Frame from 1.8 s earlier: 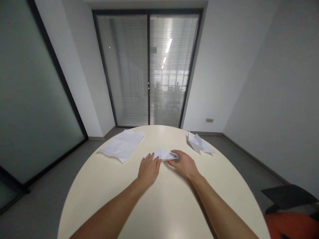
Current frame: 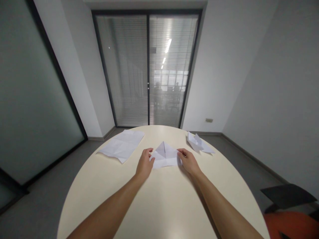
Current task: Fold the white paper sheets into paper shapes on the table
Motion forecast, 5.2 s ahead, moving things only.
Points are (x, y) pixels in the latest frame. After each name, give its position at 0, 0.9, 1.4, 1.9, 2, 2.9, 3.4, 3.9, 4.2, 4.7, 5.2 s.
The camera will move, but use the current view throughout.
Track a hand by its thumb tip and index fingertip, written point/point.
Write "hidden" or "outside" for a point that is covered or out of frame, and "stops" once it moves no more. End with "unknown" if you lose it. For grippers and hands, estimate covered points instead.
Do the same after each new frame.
folded white paper sheet: (164, 157) (165, 156) (166, 155) (165, 159) (165, 160) (165, 161) (161, 162) (162, 164) (162, 160) (163, 157) (164, 157)
left hand: (153, 158)/(153, 150) (154, 155)/(152, 151) (154, 153)/(151, 151) (152, 156)/(152, 154) (152, 157)/(152, 154) (160, 163)/(159, 161) (160, 166)/(159, 158) (159, 167)/(163, 162) (165, 170)/(166, 164) (165, 171)/(167, 169) (163, 168)/(165, 165)
right hand: (178, 152)/(175, 152) (179, 152)/(176, 151) (179, 151)/(177, 151) (179, 155)/(177, 156) (179, 155)/(177, 156) (173, 161)/(170, 160) (170, 169)/(165, 168) (168, 175)/(163, 170) (167, 173)/(164, 165) (171, 164)/(167, 162) (171, 166)/(166, 161)

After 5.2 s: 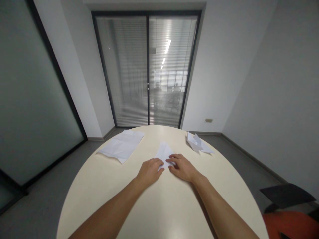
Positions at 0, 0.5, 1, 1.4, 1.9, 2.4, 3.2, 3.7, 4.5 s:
left hand: (163, 168)/(165, 165) (163, 169)/(164, 167) (163, 168)/(164, 168) (163, 169)/(163, 168) (155, 162)/(157, 163) (151, 156)/(153, 155) (150, 155)/(151, 152) (152, 159)/(154, 158) (160, 165)/(158, 162)
right hand: (171, 167)/(166, 161) (169, 167)/(166, 161) (168, 167)/(166, 161) (169, 164)/(166, 162) (172, 157)/(167, 157) (177, 160)/(172, 153) (178, 154)/(176, 152) (179, 157)/(177, 155) (177, 158)/(175, 158)

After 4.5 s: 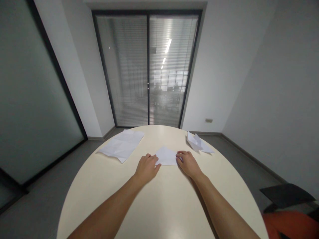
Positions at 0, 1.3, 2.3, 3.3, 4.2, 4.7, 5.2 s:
left hand: (160, 164)/(158, 161) (150, 157)/(152, 156) (160, 164)/(159, 163) (161, 168)/(163, 159) (162, 170)/(165, 160) (164, 170)/(165, 160) (162, 167)/(164, 159)
right hand: (177, 158)/(175, 158) (179, 157)/(175, 154) (179, 159)/(174, 159) (166, 163)/(166, 155) (164, 164)/(164, 156) (167, 163)/(170, 154) (168, 164)/(169, 154)

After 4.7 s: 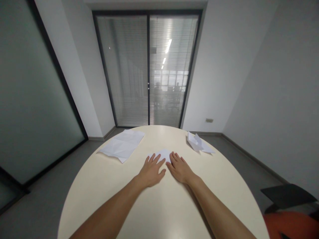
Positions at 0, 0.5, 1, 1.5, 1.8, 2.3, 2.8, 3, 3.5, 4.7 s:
folded white paper sheet: (164, 156) (164, 157) (164, 157) (162, 157) (162, 159) (163, 156) (161, 151) (160, 153) (169, 162) (166, 162)
left hand: (165, 170)/(165, 160) (162, 167)/(164, 159) (161, 164)/(162, 159) (160, 162)/(162, 160) (158, 160)/(161, 159) (153, 158)/(158, 154) (151, 153)/(157, 147) (150, 152)/(157, 147) (159, 158)/(167, 158) (155, 154)/(160, 149)
right hand: (167, 163)/(170, 154) (168, 164)/(169, 154) (169, 163)/(168, 155) (166, 162)/(165, 157) (168, 162)/(165, 157) (170, 160)/(165, 147) (169, 157)/(168, 145) (167, 159)/(165, 150) (173, 150)/(171, 151) (173, 150)/(171, 153)

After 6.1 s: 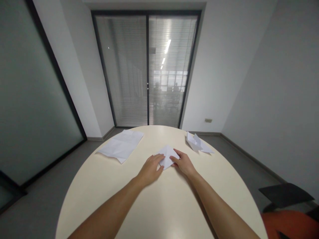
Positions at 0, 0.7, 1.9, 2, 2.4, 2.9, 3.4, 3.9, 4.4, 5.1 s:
folded white paper sheet: (167, 157) (164, 160) (165, 165) (165, 165) (166, 166) (166, 170) (165, 167) (166, 165) (165, 164) (163, 162)
left hand: (162, 167)/(166, 157) (162, 168)/(166, 165) (167, 177)/(169, 165) (167, 178)/(170, 165) (168, 178)/(170, 167) (169, 182)/(173, 176) (168, 177)/(171, 170) (167, 175)/(169, 167) (167, 175)/(167, 164) (164, 165)/(164, 162)
right hand: (170, 157)/(169, 151) (165, 165)/(159, 162) (169, 167)/(163, 158) (169, 166)/(163, 159) (170, 164)/(163, 159) (165, 162)/(163, 157) (166, 162)/(162, 158) (168, 162)/(165, 155) (168, 163)/(164, 157) (165, 164)/(161, 163)

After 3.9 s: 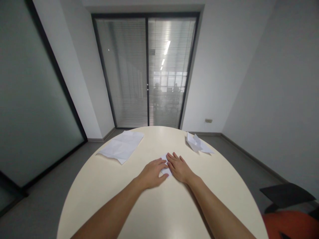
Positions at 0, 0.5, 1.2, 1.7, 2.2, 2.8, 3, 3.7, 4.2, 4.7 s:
left hand: (167, 175)/(169, 168) (167, 176)/(167, 164) (164, 165)/(164, 162) (162, 164)/(163, 162) (159, 161)/(161, 161) (157, 163)/(161, 155) (157, 163)/(163, 158) (159, 165)/(164, 164) (162, 169)/(166, 166) (163, 170)/(166, 164)
right hand: (168, 163)/(165, 156) (169, 164)/(164, 157) (166, 164)/(161, 163) (168, 164)/(163, 164) (168, 161)/(169, 167) (170, 161)/(165, 158) (170, 161)/(166, 156) (168, 163)/(162, 162) (167, 164)/(163, 158) (167, 165)/(169, 155)

